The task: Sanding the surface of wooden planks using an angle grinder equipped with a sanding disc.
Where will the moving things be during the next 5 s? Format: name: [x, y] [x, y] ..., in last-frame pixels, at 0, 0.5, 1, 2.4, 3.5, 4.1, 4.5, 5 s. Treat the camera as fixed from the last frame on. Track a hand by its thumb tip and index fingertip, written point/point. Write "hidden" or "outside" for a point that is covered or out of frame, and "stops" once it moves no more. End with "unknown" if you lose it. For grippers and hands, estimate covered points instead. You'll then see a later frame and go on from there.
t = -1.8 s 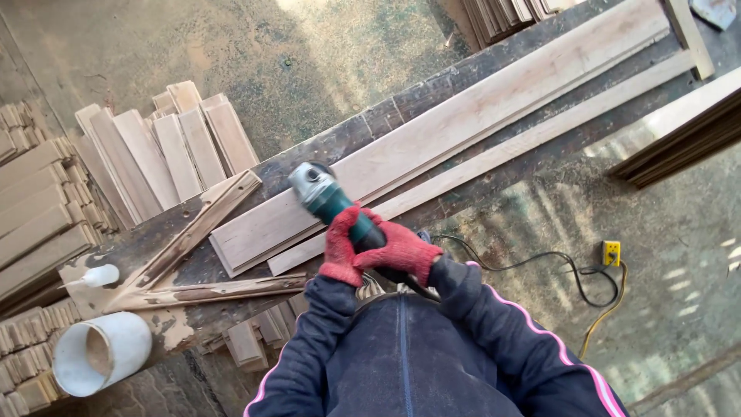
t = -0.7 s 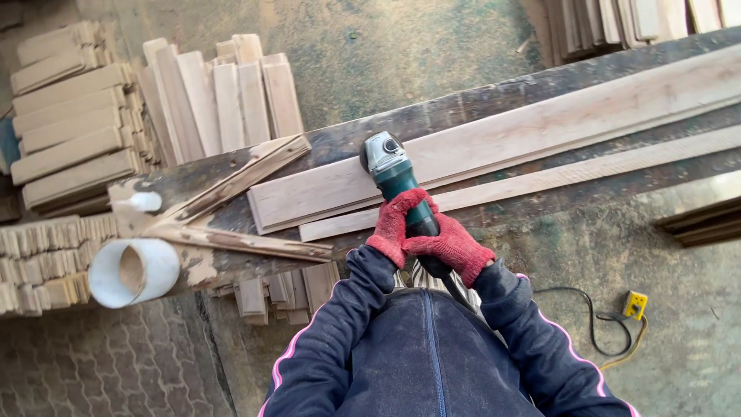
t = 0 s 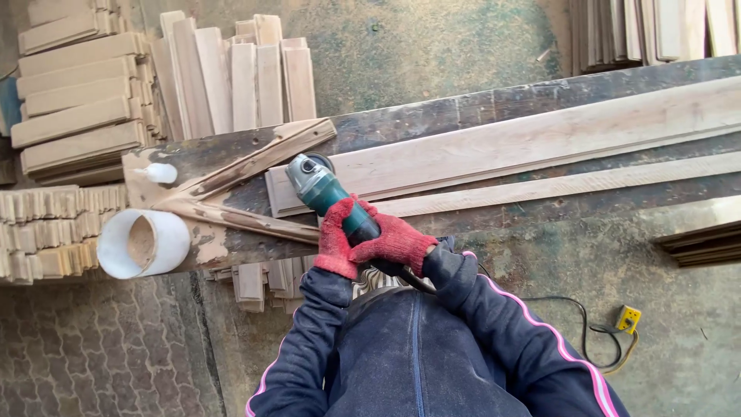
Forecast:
teal angle grinder with sanding disc: [331, 200] [486, 174] [451, 188] [389, 212] [443, 190] [464, 192] [373, 205] [312, 219]
left hand: [350, 202]/[352, 197] [506, 185]/[495, 180] [477, 201]/[466, 197] [416, 217]/[407, 213] [466, 202]/[457, 197] [487, 207]/[476, 199] [398, 210]/[393, 208] [337, 216]/[339, 217]
right hand: [343, 262]/[356, 239] [471, 230]/[484, 224] [448, 253]/[460, 242] [390, 275]/[403, 264] [435, 249]/[447, 242] [446, 254]/[457, 251] [376, 264]/[390, 255] [324, 273]/[341, 260]

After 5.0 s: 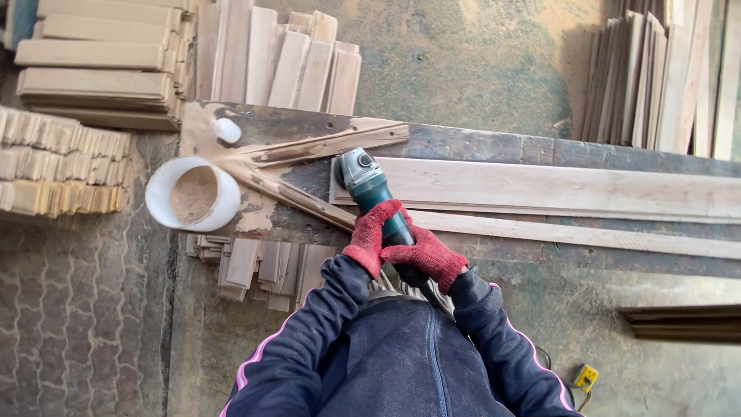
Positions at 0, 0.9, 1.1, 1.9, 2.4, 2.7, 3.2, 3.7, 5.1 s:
teal angle grinder with sanding disc: [374, 198] [547, 215] [522, 209] [366, 205] [543, 216] [686, 298] outside [714, 387] [732, 323]
long wide pale wooden plank: [556, 192] [556, 192] [556, 192] [556, 192] [556, 192] [556, 192] [577, 188] [615, 181] [705, 14]
left hand: [401, 201]/[395, 204] [561, 234]/[539, 225] [539, 226]/[520, 219] [387, 210]/[387, 214] [555, 238]/[548, 239] [703, 324]/[675, 281] [563, 216]/[563, 174] [576, 216]/[604, 163] [694, 19]/outside
right hand: [380, 255]/[394, 247] [525, 260]/[527, 259] [499, 262]/[504, 258] [374, 271]/[378, 233] [525, 265]/[526, 261] [641, 315]/[655, 304] [719, 378]/[699, 342] [692, 393]/[677, 361] [710, 333]/[696, 303]

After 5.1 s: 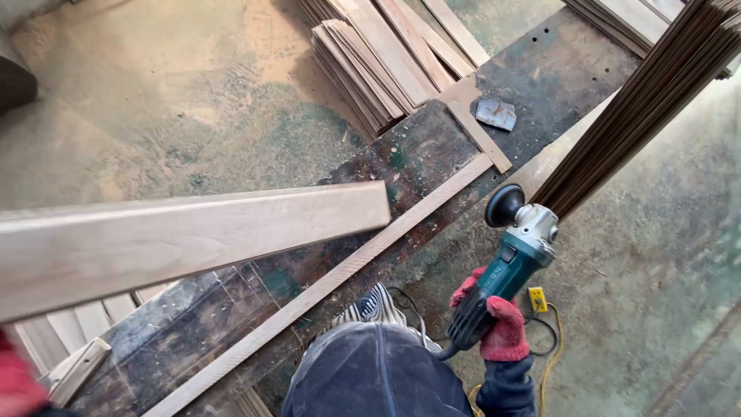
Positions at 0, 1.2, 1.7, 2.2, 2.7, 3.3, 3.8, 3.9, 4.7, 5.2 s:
teal angle grinder with sanding disc: [509, 272] [527, 282] [501, 270] [411, 281] [272, 383] [229, 388] [260, 357] [265, 351] [241, 371] outside
long wide pale wooden plank: [104, 253] [269, 282] [279, 298] [244, 328] stops
left hand: [57, 314]/[16, 294] [324, 278]/[295, 244] [323, 266]/[299, 250] outside outside/[208, 401] outside/[234, 394] [268, 371]/[276, 342] [275, 366]/[289, 334] [255, 384]/[266, 357] outside/[201, 412]
right hand: [492, 308]/[478, 273] [514, 318]/[497, 284] [497, 304]/[479, 273] [411, 323]/[400, 291] outside/[274, 389] outside/[282, 407] outside/[295, 390] outside/[293, 391] outside/[271, 406] outside

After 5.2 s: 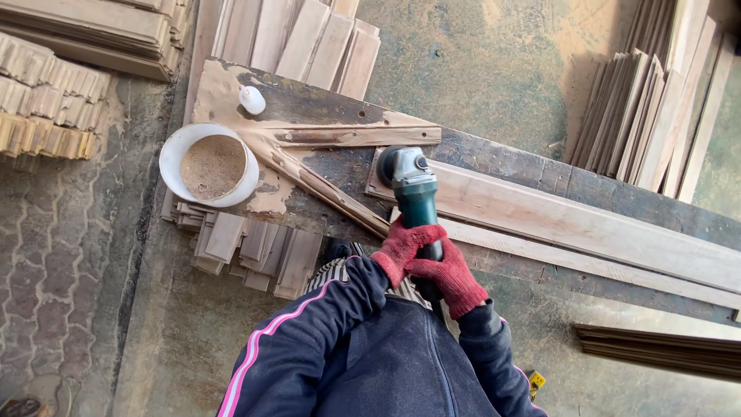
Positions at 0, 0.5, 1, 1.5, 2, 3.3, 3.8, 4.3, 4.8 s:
teal angle grinder with sanding disc: [418, 206] [427, 206] [413, 209] [497, 218] [561, 239] [399, 210] [418, 206] [481, 233] [418, 218]
left hand: [447, 227]/[428, 222] [441, 210]/[440, 225] [432, 227]/[415, 219] [509, 241]/[494, 228] [562, 265]/[546, 247] [423, 229]/[412, 224] [440, 226]/[427, 217] [500, 261]/[483, 244] [440, 239]/[426, 230]
right hand: [405, 269]/[419, 252] [412, 267]/[427, 251] [402, 268]/[417, 245] [475, 264]/[485, 256] [528, 277]/[538, 274] [390, 269]/[404, 254] [407, 270]/[421, 256] [451, 286]/[464, 276] [403, 277]/[417, 265]

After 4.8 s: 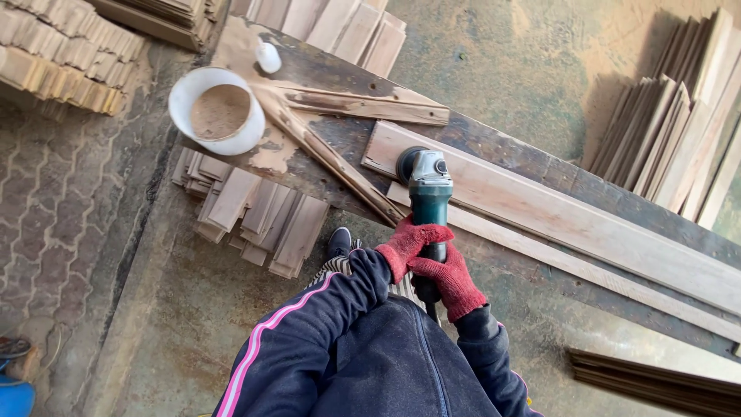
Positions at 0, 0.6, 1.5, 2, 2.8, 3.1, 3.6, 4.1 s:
teal angle grinder with sanding disc: [430, 207] [418, 203] [469, 205] [473, 208] [405, 199] [466, 211] [574, 252] [539, 241]
left hand: [449, 229]/[436, 222] [438, 222]/[425, 216] [480, 231]/[467, 219] [482, 236]/[470, 224] [426, 219]/[410, 212] [477, 234]/[463, 223] [577, 278]/[558, 263] [550, 265]/[529, 251]
right hand: [409, 264]/[424, 255] [400, 259]/[416, 247] [443, 259]/[454, 250] [441, 258]/[455, 250] [394, 255]/[406, 237] [447, 266]/[459, 252] [540, 287]/[548, 280] [511, 287]/[519, 279]

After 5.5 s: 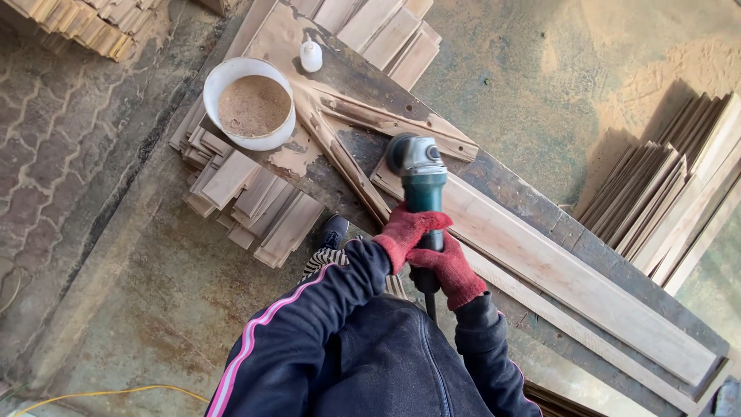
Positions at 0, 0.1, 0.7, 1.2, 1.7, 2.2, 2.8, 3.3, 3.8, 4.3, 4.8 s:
teal angle grinder with sanding disc: [424, 196] [427, 197] [404, 195] [437, 212] [408, 211] [415, 209] [497, 264] [445, 234] [439, 234] [507, 285] [474, 266]
left hand: [443, 221]/[435, 212] [444, 221]/[433, 210] [427, 219]/[413, 212] [457, 233]/[442, 220] [429, 233]/[414, 224] [437, 237]/[428, 228] [502, 292]/[490, 275] [455, 267]/[454, 258] [462, 262]/[446, 249] [510, 312]/[496, 292] [507, 283]/[488, 269]
right hand: [408, 258]/[418, 249] [409, 259]/[419, 249] [395, 261]/[406, 248] [419, 272]/[428, 263] [398, 277]/[408, 260] [401, 277]/[412, 263] [456, 304]/[463, 302] [417, 288]/[427, 279] [413, 287]/[425, 279] [466, 318]/[473, 316] [442, 319]/[453, 308]

